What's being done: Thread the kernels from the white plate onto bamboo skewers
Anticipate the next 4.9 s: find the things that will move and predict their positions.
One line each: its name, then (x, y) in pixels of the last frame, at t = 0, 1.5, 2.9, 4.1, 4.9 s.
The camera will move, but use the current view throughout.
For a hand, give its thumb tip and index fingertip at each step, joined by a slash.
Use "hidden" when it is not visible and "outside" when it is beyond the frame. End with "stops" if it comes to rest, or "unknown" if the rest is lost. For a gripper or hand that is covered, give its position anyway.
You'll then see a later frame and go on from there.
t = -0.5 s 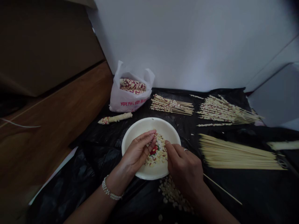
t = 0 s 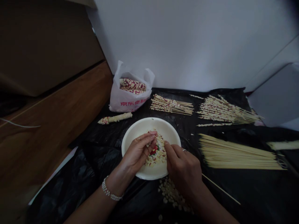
left hand: (155, 137)/(154, 132) (156, 144)/(158, 132) (154, 136)/(156, 131) (155, 137)/(155, 133) (152, 143)/(154, 129)

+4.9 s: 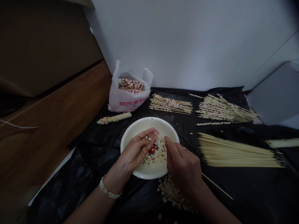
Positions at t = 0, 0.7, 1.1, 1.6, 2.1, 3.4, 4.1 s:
left hand: (152, 142)/(153, 128) (154, 137)/(154, 131) stops

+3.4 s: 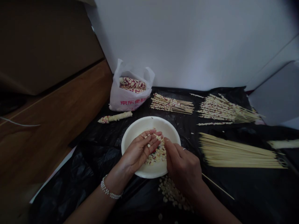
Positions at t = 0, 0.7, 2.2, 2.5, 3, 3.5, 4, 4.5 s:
bamboo skewer: (194, 167) (198, 170) (197, 169) (195, 169) (194, 169) (194, 169) (178, 152) (176, 146)
handful of corn kernels: (149, 142) (151, 141) (151, 141) (150, 142) (149, 145) (150, 144) (139, 141) (136, 140)
left hand: (154, 136)/(155, 131) (156, 137)/(159, 130) (153, 134)/(154, 134) (155, 135)/(155, 135) (154, 134)/(157, 133) (157, 137)/(159, 136) (142, 128)/(143, 125) (138, 126)/(139, 124)
right hand: (170, 149)/(164, 139) (170, 150)/(164, 138) (169, 151)/(163, 141) (169, 151)/(163, 139) (168, 150)/(164, 141) (168, 151)/(165, 140) (167, 147)/(172, 135) (172, 148)/(173, 154)

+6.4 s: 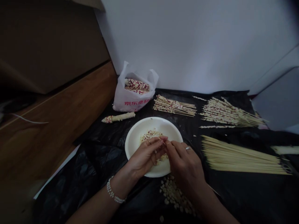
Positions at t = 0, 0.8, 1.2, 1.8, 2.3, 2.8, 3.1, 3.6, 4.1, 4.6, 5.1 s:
bamboo skewer: (192, 168) (197, 174) (203, 167) (198, 165) (197, 165) (203, 167) (204, 169) (205, 170) (206, 171) (206, 171) (209, 174)
handful of corn kernels: (155, 151) (154, 148) (150, 140) (150, 140) (151, 141) (152, 144) (152, 144) hidden hidden hidden hidden
left hand: (164, 141)/(166, 138) (161, 140)/(161, 136) (160, 140)/(161, 133) (159, 142)/(160, 134) (160, 138)/(164, 134) (157, 138)/(160, 132) (158, 138)/(160, 133) (158, 138)/(159, 134) (157, 137)/(158, 133) (158, 137)/(157, 134) (159, 139)/(158, 137)
right hand: (169, 150)/(166, 141) (172, 151)/(167, 149) (173, 149)/(168, 146) (171, 153)/(165, 145) (170, 153)/(165, 145) (172, 150)/(167, 144) stops

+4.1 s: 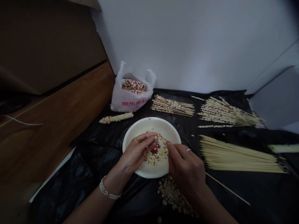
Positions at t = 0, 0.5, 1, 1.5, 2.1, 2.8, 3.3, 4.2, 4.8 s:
left hand: (154, 138)/(155, 134) (155, 138)/(154, 135) (156, 140)/(155, 138) (160, 143)/(159, 134) (154, 145)/(157, 132) (155, 145)/(157, 133) (157, 141)/(157, 131) (155, 138)/(154, 135) (155, 138)/(155, 136)

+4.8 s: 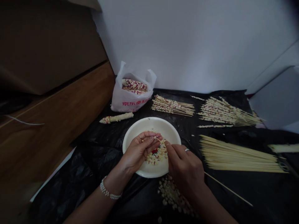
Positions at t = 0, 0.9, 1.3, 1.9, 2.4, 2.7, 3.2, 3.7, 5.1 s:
bamboo skewer: (204, 172) (208, 172) (202, 170) (203, 170) (200, 171) (198, 173) (198, 171) (202, 170) (194, 168)
left hand: (155, 138)/(155, 135) (157, 139)/(156, 135) (156, 138)/(155, 136) (156, 138)/(155, 139) (157, 140)/(156, 141) (159, 142)/(158, 144) (162, 145)/(164, 144) unknown

